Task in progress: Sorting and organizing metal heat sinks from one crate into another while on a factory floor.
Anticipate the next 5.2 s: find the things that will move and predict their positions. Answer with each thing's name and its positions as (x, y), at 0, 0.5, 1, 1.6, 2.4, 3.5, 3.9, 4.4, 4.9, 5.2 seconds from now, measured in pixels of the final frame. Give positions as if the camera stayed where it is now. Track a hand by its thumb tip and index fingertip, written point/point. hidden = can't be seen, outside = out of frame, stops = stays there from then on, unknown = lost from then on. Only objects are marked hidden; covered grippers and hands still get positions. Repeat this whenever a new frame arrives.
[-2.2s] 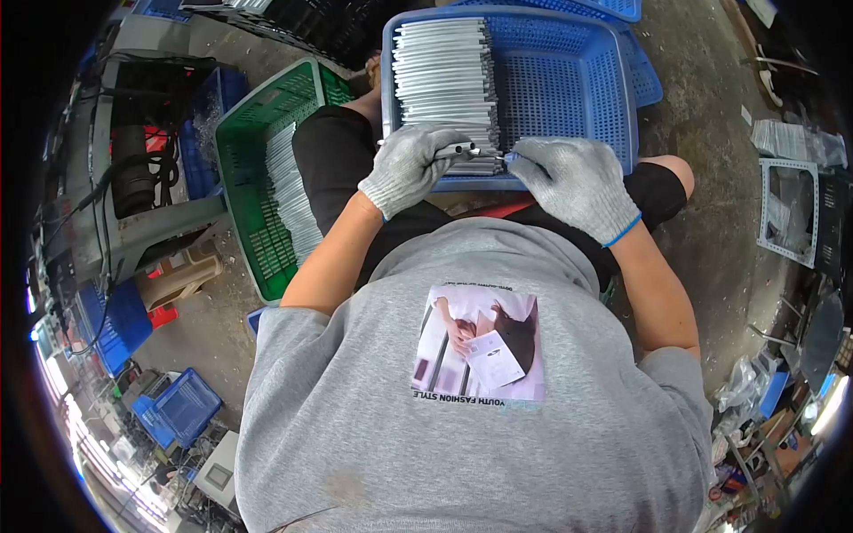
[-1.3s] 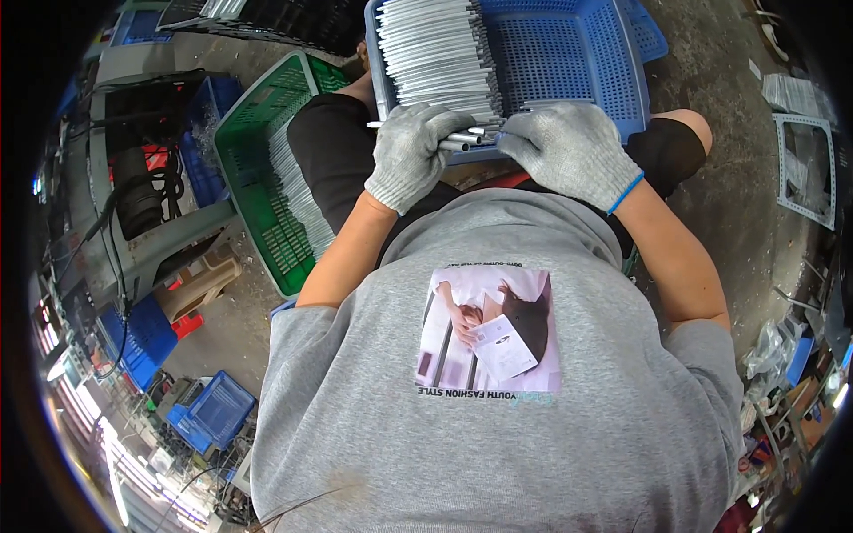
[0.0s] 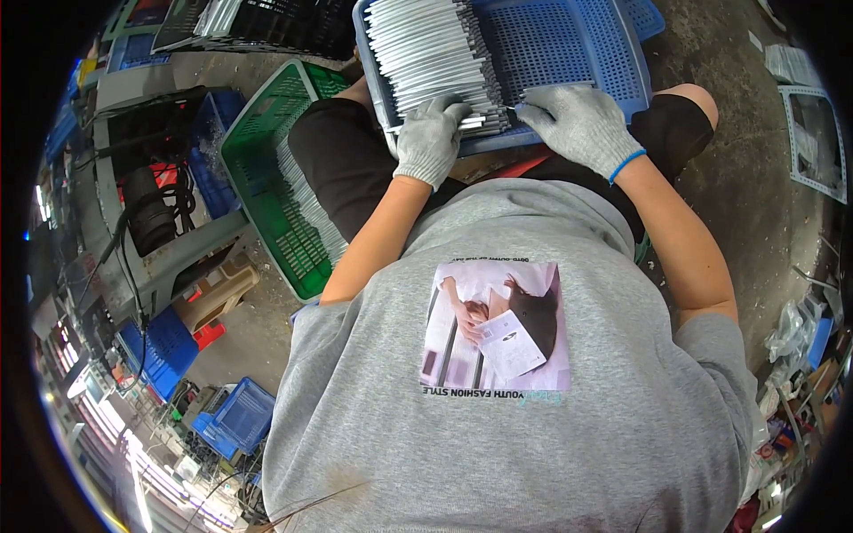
small blue-handled deburring tool: (517, 109) (507, 116) (499, 119) (498, 128) (513, 104) (496, 116) (490, 120) (495, 122) (557, 89) (632, 86)
small bunch of silver metal tubes: (437, 128) (432, 125) (431, 134) (427, 134) (434, 122) (432, 131) (426, 132) (424, 132) (446, 111) hidden
left hand: (452, 122)/(460, 104) (437, 130)/(450, 119) (445, 137)/(461, 124) (457, 129)/(460, 120) (451, 123)/(457, 111) (458, 136)/(460, 126) (459, 132)/(457, 122) (459, 134)/(458, 120) (459, 114)/(456, 101) (484, 92)/(485, 76)
right hand: (533, 111)/(541, 115) (524, 119)/(533, 122) (517, 122)/(527, 126) (518, 132)/(528, 136) (527, 108)/(537, 111) (512, 122)/(526, 125) (511, 118)/(520, 122) (510, 128)/(518, 126) (563, 94)/(569, 95) (638, 95)/(630, 93)

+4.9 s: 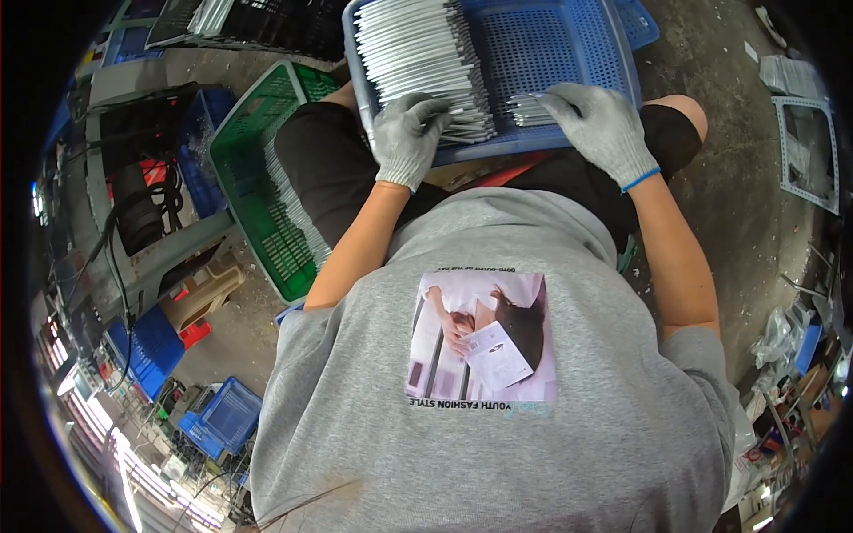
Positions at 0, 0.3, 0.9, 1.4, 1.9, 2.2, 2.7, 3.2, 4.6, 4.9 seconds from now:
small blue-handled deburring tool: (541, 97) (618, 96) (642, 118) (639, 115) (636, 116) (637, 116) (637, 116) (544, 160) (501, 16) (439, 61)
bundle of silver metal tubes: (537, 109) (537, 109) (554, 108) (547, 110) (549, 105) (555, 119) (566, 124) (529, 42) (455, 121) (442, 132)
left hand: (442, 120)/(440, 107) (468, 99)/(469, 83) (566, 126)/(551, 119) (564, 126)/(543, 112) (560, 117)/(542, 86) (573, 128)/(549, 110) (587, 146)/(572, 129) (540, 25)/(553, 31) (482, 145)/(485, 132) (460, 157)/(464, 141)
right hand: (547, 103)/(553, 103) (623, 104)/(616, 103) (642, 129)/(632, 110) (644, 126)/(630, 107) (640, 129)/(629, 108) (640, 125)/(627, 106) (641, 126)/(629, 108) (558, 162)/(556, 150) (500, 29)/(516, 30) (444, 64)/(458, 73)

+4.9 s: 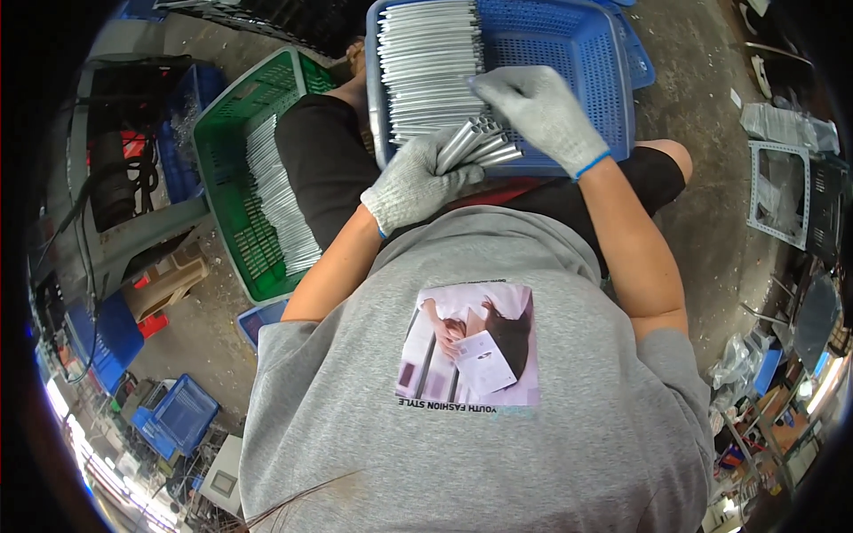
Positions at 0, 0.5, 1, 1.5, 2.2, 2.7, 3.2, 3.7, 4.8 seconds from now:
small blue-handled deburring tool: (472, 81) (481, 136) (475, 149) (472, 139) (472, 144) (507, 125) (493, 132) (490, 140) (483, 139)
bundle of silver metal tubes: (461, 149) (389, 138) (394, 148) (390, 153) (389, 151) (416, 120) (400, 121) (401, 135) (394, 145)
left hand: (472, 176)/(477, 161) (397, 151)/(403, 137) (396, 155)/(403, 135) (396, 156)/(406, 134) (397, 154)/(407, 134) (412, 123)/(417, 110) (411, 135)/(415, 119) (406, 145)/(415, 126) (402, 151)/(410, 129)
right hand: (479, 85)/(484, 95) (497, 140)/(503, 139) (495, 149)/(504, 151) (491, 143)/(499, 146) (487, 145)/(494, 154) (515, 131)/(525, 140) (503, 133)/(517, 145) (498, 140)/(516, 148) (497, 145)/(504, 144)

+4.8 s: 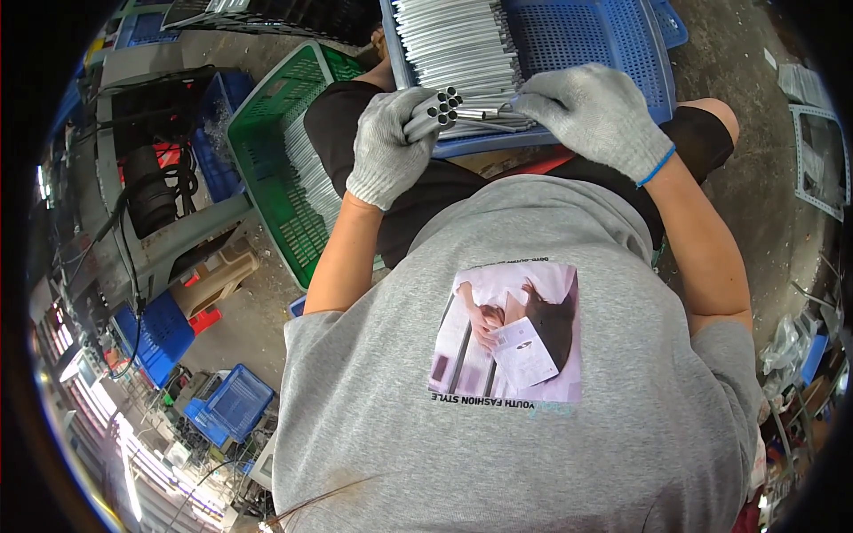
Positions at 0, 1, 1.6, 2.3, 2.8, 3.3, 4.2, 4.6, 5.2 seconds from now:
small blue-handled deburring tool: (514, 104) (538, 100) (525, 107) (522, 108) (524, 114) (552, 99) (512, 52) (529, 47) (528, 75)
bundle of silver metal tubes: (424, 119) (440, 93) (440, 111) (440, 117) (445, 120) (468, 90) (422, 73) (399, 80) (383, 117)
left hand: (433, 125)/(438, 101) (446, 107)/(450, 91) (445, 122)/(452, 103) (440, 126)/(452, 105) (445, 124)/(456, 102) (465, 91)/(467, 78) (430, 84)/(423, 85) (404, 63)/(410, 53) (412, 105)/(418, 72)
right hand: (530, 108)/(537, 108) (555, 109)/(559, 104) (545, 113)/(548, 108) (539, 112)/(543, 115) (537, 114)/(540, 114) (560, 112)/(562, 114) (517, 63)/(502, 46) (525, 68)/(516, 43) (522, 96)/(518, 72)

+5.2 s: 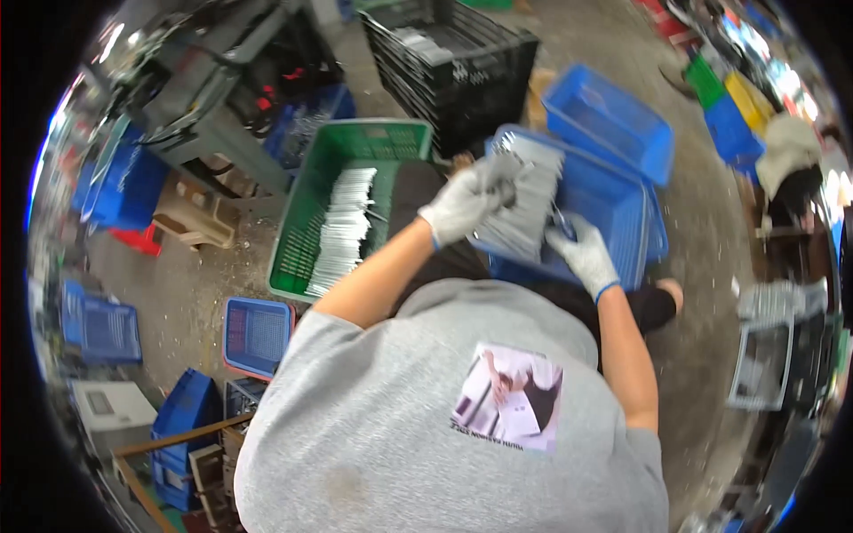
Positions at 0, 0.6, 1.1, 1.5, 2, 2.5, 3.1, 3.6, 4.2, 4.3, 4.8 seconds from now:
small blue-handled deburring tool: (562, 225) (557, 244) (546, 245) (540, 247) (545, 245) (562, 254) (558, 261) (550, 262) (547, 260) (539, 265) (538, 264)
bundle of silver metal tubes: (488, 187) (480, 215) (486, 230) (482, 236) (478, 237) (492, 222) (501, 223) (500, 237) (495, 248) stops
left hand: (509, 191)/(523, 178) (486, 223)/(501, 216) (493, 232)/(510, 221) (490, 236)/(508, 225) (489, 241)/(507, 230) (493, 226)/(503, 218) (502, 233)/(506, 226) (501, 252)/(510, 240) (501, 247)/(520, 246) stops
right hand: (554, 234)/(557, 222) (569, 252)/(572, 248) (561, 253)/(564, 255) (558, 252)/(559, 258) (556, 252)/(557, 256) (566, 261)/(569, 265) (565, 270)/(566, 273) (559, 271)/(561, 273) (557, 268)/(559, 272) (552, 273)/(555, 276) (550, 267)/(553, 277)

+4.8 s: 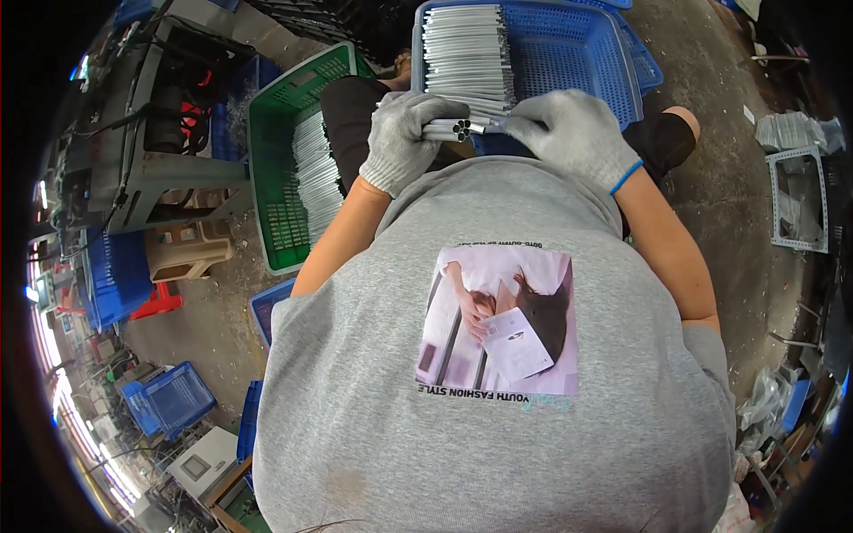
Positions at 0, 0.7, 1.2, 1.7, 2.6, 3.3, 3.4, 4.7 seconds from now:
small blue-handled deburring tool: (501, 124) (529, 121) (519, 113) (514, 120) (505, 118) (533, 115) (531, 116) (508, 114)
bundle of silver metal tubes: (435, 128) (452, 105) (443, 101) (448, 111) (446, 115) (453, 99) (450, 98) (449, 119)
left hand: (452, 127)/(463, 114) (457, 107)/(459, 96) (450, 111)/(458, 101) (453, 120)/(460, 109) (459, 119)/(463, 99) (455, 105)/(461, 96) (452, 108)/(459, 99) (465, 119)/(466, 111)
right hand: (516, 122)/(526, 132) (533, 124)/(542, 128) (528, 118)/(534, 121) (520, 124)/(530, 127) (519, 124)/(525, 126) (540, 120)/(547, 123) (538, 119)/(544, 123) (520, 121)/(527, 125)

